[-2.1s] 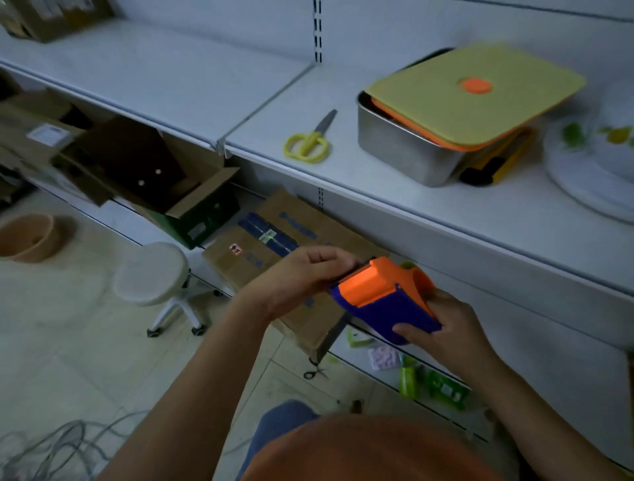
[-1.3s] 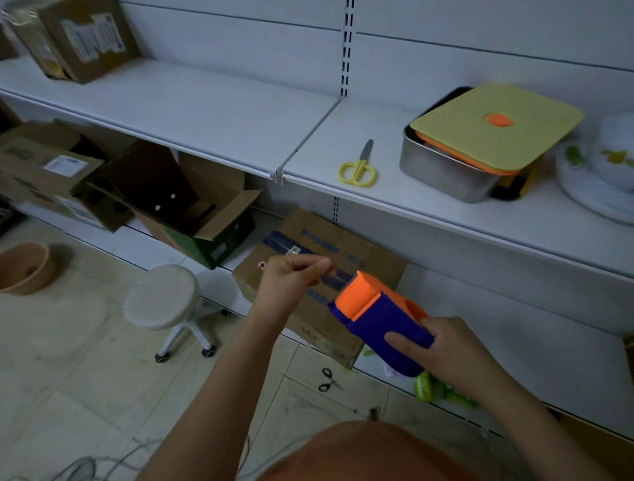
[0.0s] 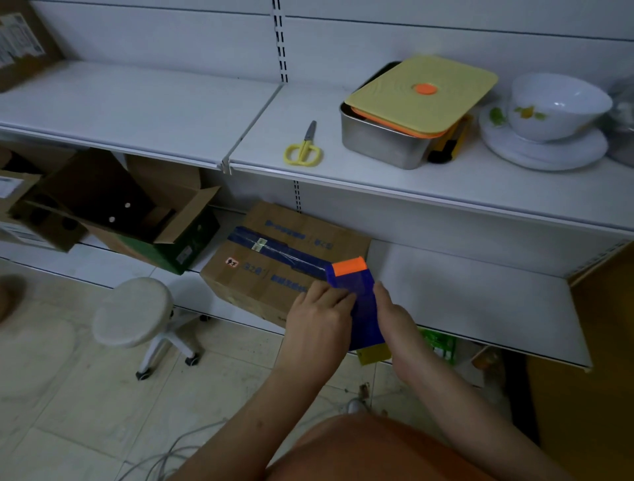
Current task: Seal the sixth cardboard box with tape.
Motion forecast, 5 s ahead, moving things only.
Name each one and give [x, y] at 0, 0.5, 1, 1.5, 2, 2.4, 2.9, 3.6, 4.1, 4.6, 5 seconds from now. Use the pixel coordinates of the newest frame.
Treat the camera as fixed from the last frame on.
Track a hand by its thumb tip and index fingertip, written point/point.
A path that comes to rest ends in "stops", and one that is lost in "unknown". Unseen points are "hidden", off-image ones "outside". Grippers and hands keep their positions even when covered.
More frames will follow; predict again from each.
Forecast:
orange and blue tape dispenser: [357, 305] [370, 309] [374, 315] [393, 302] [394, 257] [404, 271] [402, 276] [385, 300] [385, 314] [382, 302] [375, 288]
cardboard box with blue tape stripe: [285, 260] [285, 260] [285, 260] [290, 260] [291, 255] [293, 249] [300, 252] stops
left hand: [345, 315]/[350, 303] [351, 339]/[367, 302] [322, 331]/[320, 319] [294, 289]/[249, 287] [354, 308]/[344, 269] [362, 279]/[341, 256] [376, 279]/[354, 246] [358, 297]/[354, 275] [321, 308]/[326, 302] [316, 340]/[317, 337] [324, 341]/[323, 338]
right hand: [377, 278]/[357, 312] [374, 294]/[368, 309] [374, 303]/[383, 331] [390, 296]/[411, 316] [390, 248]/[395, 263] [403, 262]/[407, 278] [401, 269]/[407, 288] [372, 288]/[389, 308] [373, 307]/[386, 321] [384, 309]/[387, 295] [376, 296]/[379, 281]

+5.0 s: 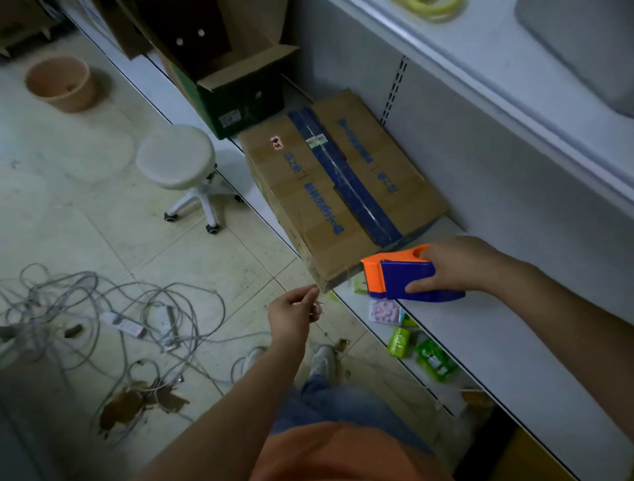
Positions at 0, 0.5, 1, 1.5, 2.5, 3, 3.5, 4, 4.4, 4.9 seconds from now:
orange and blue tape dispenser: [408, 275] [400, 267] [402, 265] [401, 267] [386, 255] [386, 254] [385, 253] [393, 252] [438, 234] [448, 223]
left hand: [314, 293]/[315, 290] [313, 284]/[314, 286] [317, 287]/[308, 300] [332, 269]/[350, 280] [325, 252]/[329, 271] [335, 258]/[327, 242] [350, 252]/[316, 212] [349, 247]/[315, 215] [353, 238]/[319, 212] [353, 258]/[332, 203]
right hand: [403, 285]/[420, 268] [395, 279]/[414, 262] [396, 278]/[417, 259] [395, 279]/[415, 258] [380, 268]/[400, 248] [382, 266]/[402, 248] [380, 269]/[398, 251] [392, 269]/[415, 254] [439, 253]/[464, 241] [444, 248]/[461, 228]

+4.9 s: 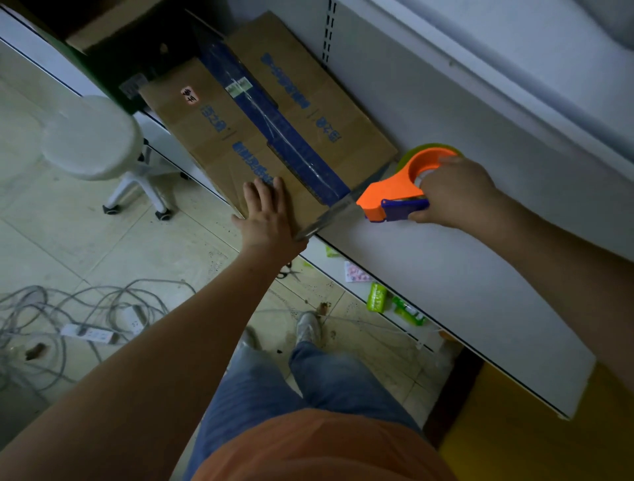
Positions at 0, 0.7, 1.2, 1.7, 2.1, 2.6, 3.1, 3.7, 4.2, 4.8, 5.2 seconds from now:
orange and blue tape dispenser: [408, 186] [388, 185] [377, 189] [411, 173] [436, 154] [440, 170] [432, 151] [424, 152] [427, 209] [414, 240] [409, 241]
left hand: [312, 240]/[277, 180] [313, 228]/[269, 180] [331, 213]/[305, 152] [330, 208]/[304, 152] [329, 208]/[304, 152] [325, 212]/[306, 154] [313, 221]/[307, 163] [319, 215]/[308, 162] [307, 164]/[300, 146] [374, 161]/[387, 144] [424, 192]/[424, 198]
right hand: [407, 216]/[423, 189] [384, 210]/[414, 186] [371, 210]/[399, 186] [408, 196]/[436, 181] [424, 179]/[451, 155] [422, 189]/[460, 169] [418, 174]/[443, 151] [406, 151]/[442, 148] [415, 209]/[440, 225] [406, 241]/[417, 256] [399, 253]/[407, 258]

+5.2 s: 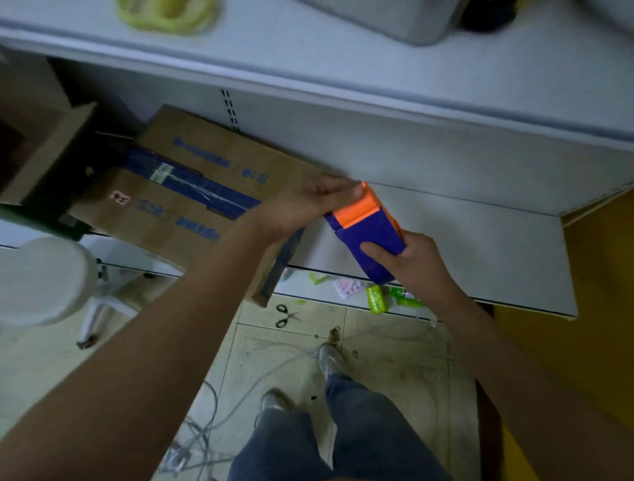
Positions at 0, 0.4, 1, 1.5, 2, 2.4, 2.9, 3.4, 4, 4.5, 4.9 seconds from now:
orange and blue tape dispenser: [369, 231] [289, 280] [85, 395] [94, 400] [130, 299] [156, 301] [154, 282] [162, 248] [188, 247] [219, 261] [222, 270]
cardboard box with blue tape stripe: [201, 194] [201, 194] [201, 194] [201, 194] [201, 194] [201, 194] [201, 194] [201, 194] [191, 192] [251, 202] [197, 180]
left hand: [358, 187]/[362, 192] [227, 219]/[248, 190] outside outside outside outside/[21, 209] [108, 265]/[115, 228] [176, 319]/[156, 244] [75, 230]/[63, 211] [180, 269]/[183, 260] [173, 258]/[182, 222]
right hand: [365, 243]/[375, 246] [284, 320]/[305, 286] [83, 422]/[167, 425] [57, 472]/[147, 399] [111, 328]/[140, 318] [129, 317]/[173, 317] [141, 257]/[147, 281] [142, 215]/[142, 248] [184, 230]/[198, 261] [224, 251]/[225, 286] [230, 253]/[227, 296]

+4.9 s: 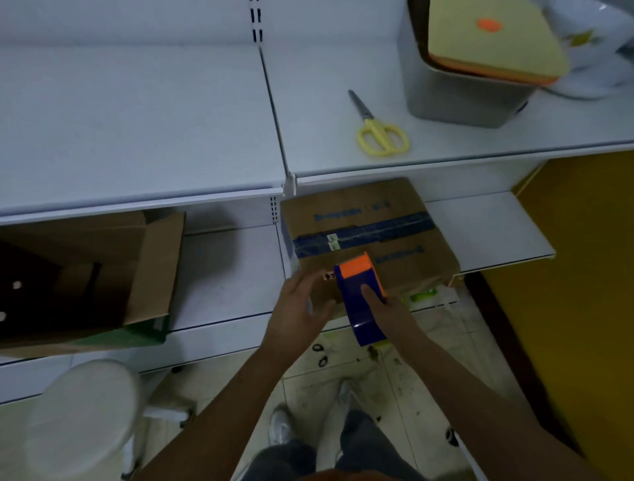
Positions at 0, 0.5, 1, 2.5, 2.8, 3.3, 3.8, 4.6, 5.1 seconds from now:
orange and blue tape dispenser: [362, 300] [316, 311] [299, 301] [341, 297] [350, 272] [344, 261] [341, 263] [338, 263] [356, 302]
left hand: [332, 302]/[329, 273] [300, 295]/[304, 288] [244, 246]/[247, 241] [301, 216]/[303, 215] [307, 209]/[307, 211] [316, 207]/[312, 209] [319, 195]/[316, 212] [327, 240]/[325, 247] unknown
right hand: [362, 285]/[376, 316] [310, 287]/[315, 309] [288, 297]/[307, 312] [334, 308]/[359, 320] [343, 274]/[367, 292] [335, 257]/[357, 273] [331, 258]/[353, 272] [327, 258]/[350, 274] [348, 302]/[369, 323]

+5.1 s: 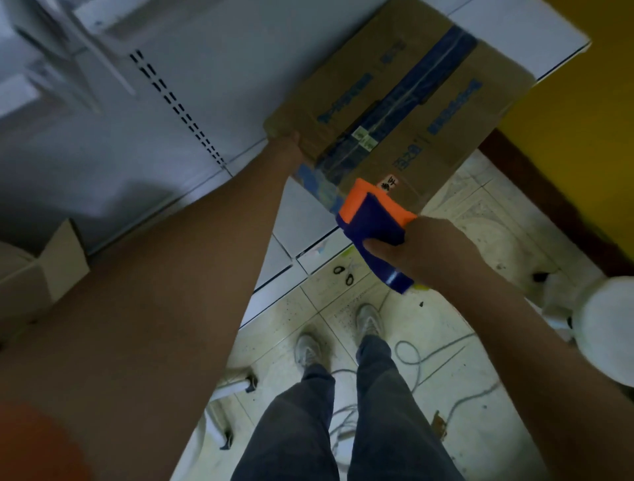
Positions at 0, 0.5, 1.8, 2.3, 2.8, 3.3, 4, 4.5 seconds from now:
orange and blue tape dispenser: [378, 233] [406, 263] [432, 276] [441, 284] [415, 245] [430, 257] [438, 307] [437, 302]
cardboard box with blue tape stripe: [398, 109] [398, 109] [398, 109] [424, 118] [426, 95] [422, 98] [419, 102] [426, 103]
right hand: [367, 239]/[407, 255] [395, 269]/[427, 274] [420, 286]/[453, 294] [429, 295]/[469, 306] [399, 257]/[434, 271] [419, 270]/[459, 282] [431, 291]/[446, 307] [429, 304]/[453, 329]

